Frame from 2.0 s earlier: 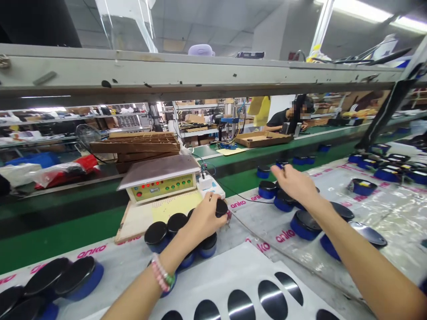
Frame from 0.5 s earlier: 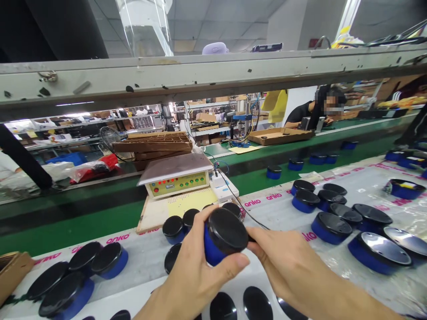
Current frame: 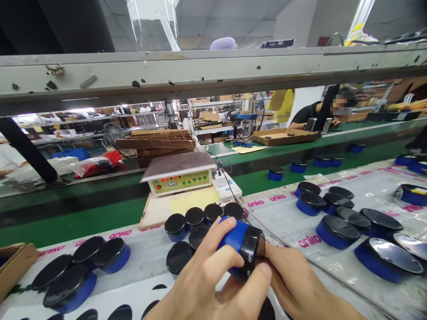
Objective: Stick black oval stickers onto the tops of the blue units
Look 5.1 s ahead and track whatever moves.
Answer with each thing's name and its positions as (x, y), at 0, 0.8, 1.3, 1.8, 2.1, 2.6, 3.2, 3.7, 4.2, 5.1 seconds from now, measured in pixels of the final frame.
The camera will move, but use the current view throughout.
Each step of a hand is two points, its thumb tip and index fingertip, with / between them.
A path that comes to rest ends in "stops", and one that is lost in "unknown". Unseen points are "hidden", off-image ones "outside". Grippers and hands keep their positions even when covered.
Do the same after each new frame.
blue unit with black top: (242, 247) (226, 229) (242, 238) (229, 241) stops
blue unit with black top: (179, 258) (179, 258) (174, 260) (162, 264) (153, 269) (127, 283) (96, 286) stops
blue unit with black top: (176, 227) (176, 227) (176, 227) (176, 227) (176, 227) (176, 227) (166, 239) (173, 235) (167, 219) (167, 231)
blue unit with black top: (199, 237) (199, 237) (199, 237) (191, 247) (188, 248) (183, 251) (187, 251) (187, 251) (187, 251) (190, 247)
black test cable with plug: (263, 256) (297, 247) (255, 222) (196, 234) (171, 245) (179, 222) (160, 234) (186, 212) (180, 211) (197, 236)
left hand: (234, 263)/(261, 270) (239, 247)/(236, 214) (197, 268)/(188, 229) (178, 273)/(171, 236) (172, 281)/(170, 249) (139, 292)/(139, 254) (147, 273)/(136, 236) (179, 248)/(173, 222) (175, 237)/(154, 202) (174, 243)/(178, 220)
right hand: (266, 260)/(261, 272) (296, 248)/(296, 250) (249, 232)/(257, 231) (192, 255)/(196, 248) (166, 259)/(170, 255) (169, 233)/(175, 226) (164, 246)/(164, 239) (185, 220)/(188, 216) (167, 215)/(166, 206) (195, 255)/(198, 244)

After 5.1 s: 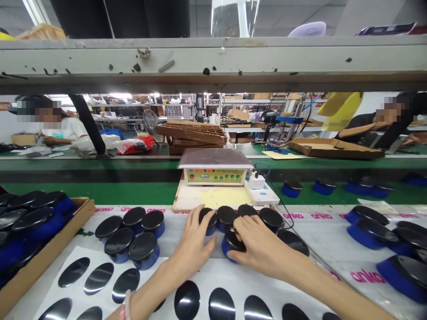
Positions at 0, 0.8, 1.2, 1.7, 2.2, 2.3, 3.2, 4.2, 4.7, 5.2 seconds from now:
blue unit with black top: (293, 244) (293, 244) (293, 244) hidden hidden hidden (291, 250) (288, 250) stops
blue unit with black top: (208, 220) (210, 219) (210, 219) (210, 219) (210, 219) (210, 219) (209, 222) (228, 216) stops
blue unit with black top: (234, 243) (237, 246) (237, 245) (236, 246) (238, 246) (238, 246) (242, 247) stops
blue unit with black top: (260, 243) (260, 243) (260, 243) (258, 244) (259, 239) (262, 242) (168, 237) stops
blue unit with black top: hidden hidden hidden hidden (317, 187) (317, 187) (317, 187) (317, 187) (308, 189) (325, 201)
black test cable with plug: (237, 234) (249, 211) (248, 210) (260, 233) (284, 224) (283, 221) (290, 227) (320, 197) (301, 188) (302, 178)
left hand: (212, 234)/(217, 213) (244, 251)/(236, 224) (246, 238)/(234, 212) (245, 237)/(233, 212) (274, 266)/(261, 214) (276, 269)/(263, 216) (206, 235)/(209, 209) (301, 268)/(300, 236) (274, 259)/(266, 222) (271, 258)/(265, 224)
right hand: (233, 251)/(238, 242) (243, 221)/(245, 215) (245, 219)/(249, 215) (261, 249)/(261, 243) (268, 237)/(260, 220) (265, 232)/(258, 221) (285, 233)/(296, 231) (308, 199)/(311, 199) (298, 195)/(302, 190) (293, 182)/(297, 178)

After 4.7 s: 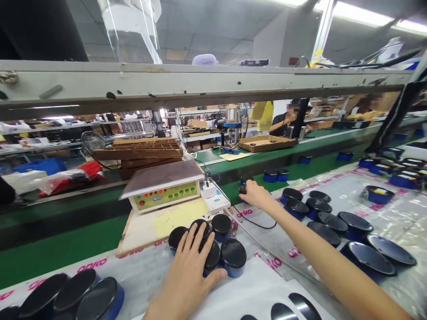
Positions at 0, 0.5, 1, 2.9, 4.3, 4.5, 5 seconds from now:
blue unit with black top: (177, 239) (177, 239) (177, 239) (117, 264) stops
blue unit with black top: (244, 188) (257, 195) (271, 203) hidden (271, 204) stops
black test cable with plug: (244, 185) (244, 176) (273, 208) hidden (214, 225) (222, 219) (279, 216)
left hand: (223, 271)/(215, 232) (221, 270)/(215, 233) (223, 267)/(213, 232) (129, 266)/(127, 243) (202, 252)/(193, 226) unknown
right hand: (243, 192)/(246, 187) (238, 182)/(241, 176) (268, 211)/(275, 205) unknown

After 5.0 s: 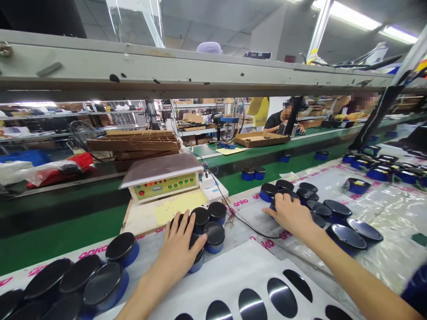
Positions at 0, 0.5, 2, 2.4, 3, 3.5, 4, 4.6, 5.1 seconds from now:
blue unit with black top: (195, 255) (195, 255) (195, 255) (195, 255) (195, 255) (192, 248) (193, 258) (180, 254) (144, 269)
blue unit with black top: (284, 211) (209, 232) (190, 218) (187, 227) (238, 230) (234, 230) (234, 230) (234, 230) hidden
blue unit with black top: (260, 173) (260, 173) (260, 173) (260, 173) (248, 176) (255, 192) (268, 192) stops
black test cable with plug: (273, 204) (231, 204) (211, 219) (212, 224) (240, 161) (252, 183) (218, 228) (186, 238) (218, 222)
left hand: (203, 234)/(195, 214) (190, 211)/(214, 211) (197, 234)/(196, 224) (200, 248)/(188, 207) (252, 249)/(241, 217) (196, 254)/(191, 226) (200, 277)/(190, 234) (189, 272)/(182, 228) (151, 275)/(153, 250)
right hand: (268, 205)/(275, 202) (215, 223)/(229, 213) (207, 219)/(203, 225) (206, 230)/(209, 239) (238, 159)/(241, 157) (247, 187)/(254, 183) (215, 237)/(222, 233) (176, 254)/(186, 249) (212, 230)/(220, 227)

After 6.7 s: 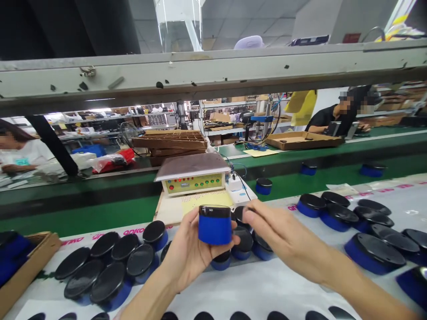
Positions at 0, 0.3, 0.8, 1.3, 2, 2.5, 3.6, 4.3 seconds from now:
blue unit with black top: (215, 225) (215, 229) (215, 237) (220, 230) (215, 237) (180, 220) (246, 284) (246, 284)
blue unit with black top: hidden hidden hidden hidden hidden hidden (231, 243) (218, 235)
black test cable with plug: (244, 210) (239, 227) (239, 230) (240, 232) (236, 237) (257, 214) (255, 220) (246, 237)
left hand: (201, 207)/(226, 212) (199, 208)/(224, 212) (216, 227)/(221, 224) (234, 257)/(220, 216) (223, 257)/(219, 237) (207, 236)/(201, 205) (224, 231)/(237, 219) (233, 246)/(217, 214)
right hand: (249, 212)/(253, 230) (240, 233)/(257, 247) (242, 237)/(255, 250) (234, 233)/(236, 244) (232, 239)/(231, 248) (263, 218)/(258, 223) (244, 243)/(259, 233) (250, 242)/(248, 254)

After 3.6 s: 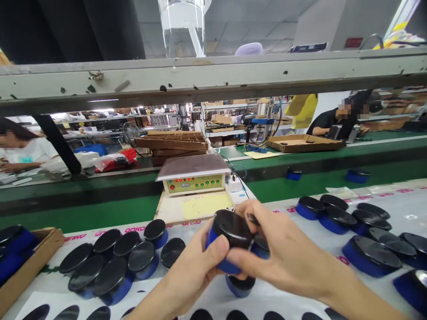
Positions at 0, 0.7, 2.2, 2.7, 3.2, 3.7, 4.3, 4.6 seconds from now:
blue unit with black top: (229, 240) (216, 232) (279, 273) (279, 283) stops
blue unit with black top: (217, 248) (217, 248) (217, 248) (217, 248) (212, 248) (218, 254) (219, 257) (224, 264)
black test cable with plug: (252, 219) (243, 235) hidden (332, 194) (231, 227) (236, 232) (246, 236) (261, 234)
left hand: (222, 228)/(235, 218) (230, 242)/(216, 213) (300, 319)/(276, 249) (276, 310)/(262, 247) (220, 260)/(214, 233) (224, 275)/(214, 232) (199, 271)/(205, 232) (228, 279)/(232, 240)
right hand: (241, 239)/(255, 231) (247, 240)/(245, 251) unknown

